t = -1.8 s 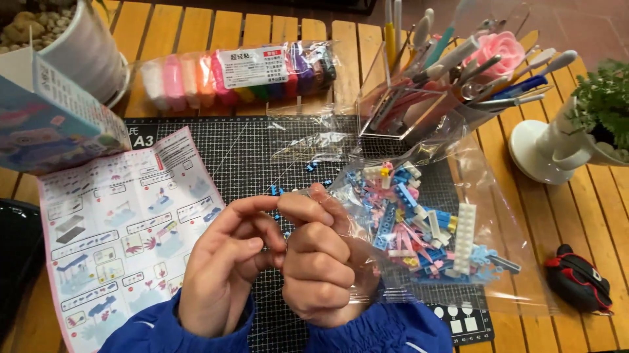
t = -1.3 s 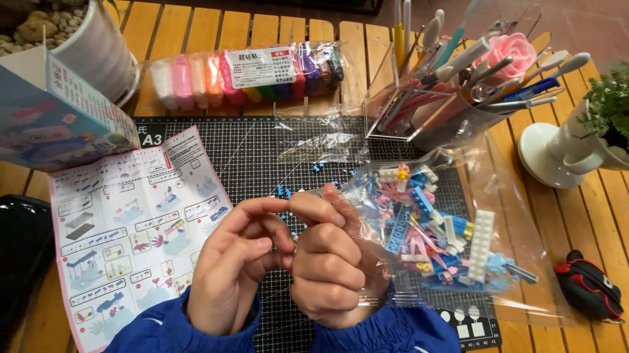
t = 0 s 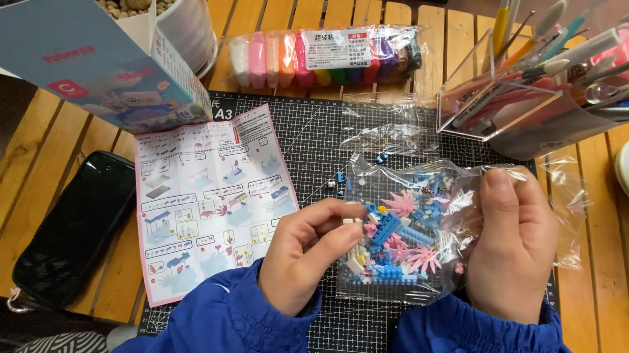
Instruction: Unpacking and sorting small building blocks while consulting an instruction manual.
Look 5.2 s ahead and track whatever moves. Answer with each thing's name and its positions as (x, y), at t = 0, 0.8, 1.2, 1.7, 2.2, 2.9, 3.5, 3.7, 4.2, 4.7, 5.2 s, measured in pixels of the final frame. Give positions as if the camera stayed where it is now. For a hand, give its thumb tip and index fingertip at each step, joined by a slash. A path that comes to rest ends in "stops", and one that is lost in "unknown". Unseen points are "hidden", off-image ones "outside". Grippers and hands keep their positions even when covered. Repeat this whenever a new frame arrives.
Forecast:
clear plastic bag of pink, blue and white building blocks: (408, 232) (412, 231) (411, 230) (402, 230) (410, 227) (400, 224) (378, 223) (375, 221) (384, 225) (385, 227) (395, 225)
left hand: (355, 229)/(366, 210) (371, 247)/(373, 219) (378, 245)/(374, 237) (360, 234)/(377, 216) (374, 255)/(371, 197) (378, 250)/(374, 200) (380, 246)/(352, 180) (377, 244)/(355, 185) (368, 234)/(362, 182) (348, 224)/(354, 182) (366, 258)/(371, 213)
right hand: (498, 171)/(492, 215) (500, 172)/(488, 206) (494, 172)/(487, 207) (490, 169)/(483, 205) (491, 167)/(489, 208) (478, 165)/(476, 206) (449, 167)/(446, 201) (447, 167)/(443, 201) (460, 164)/(455, 201) (458, 166)/(455, 197) (475, 164)/(476, 200)

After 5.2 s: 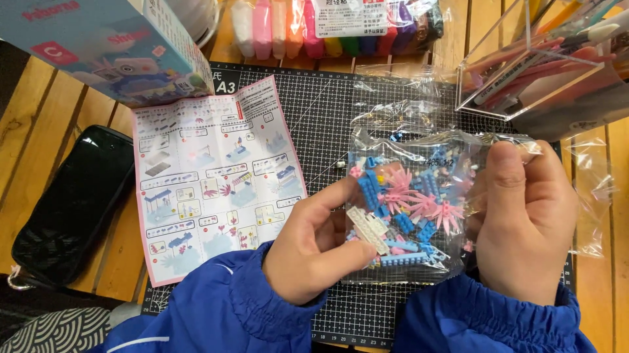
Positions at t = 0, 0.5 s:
left hand: (378, 244)/(384, 197) (362, 223)/(372, 188)

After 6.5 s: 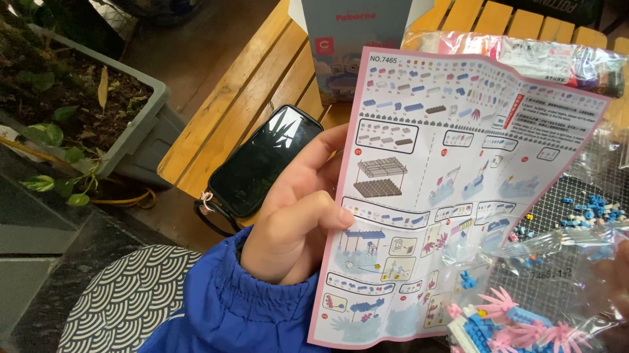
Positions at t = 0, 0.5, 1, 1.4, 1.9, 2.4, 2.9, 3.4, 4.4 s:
clear plastic bag of pink, blue and white building blocks: hidden hidden (521, 314) (531, 298) (572, 286) (546, 267) (558, 272) (553, 269) (543, 289)
pink-bordered instruction sheet: (437, 191) (437, 194) (392, 165) (371, 179) stops
left hand: (347, 216)/(366, 128) (345, 215)/(362, 132) (315, 172)/(319, 110) (298, 149)/(271, 108) (508, 285)/(507, 244) (479, 264)/(480, 222) (473, 263)/(479, 222) (475, 265)/(478, 221) (474, 265)/(487, 224)

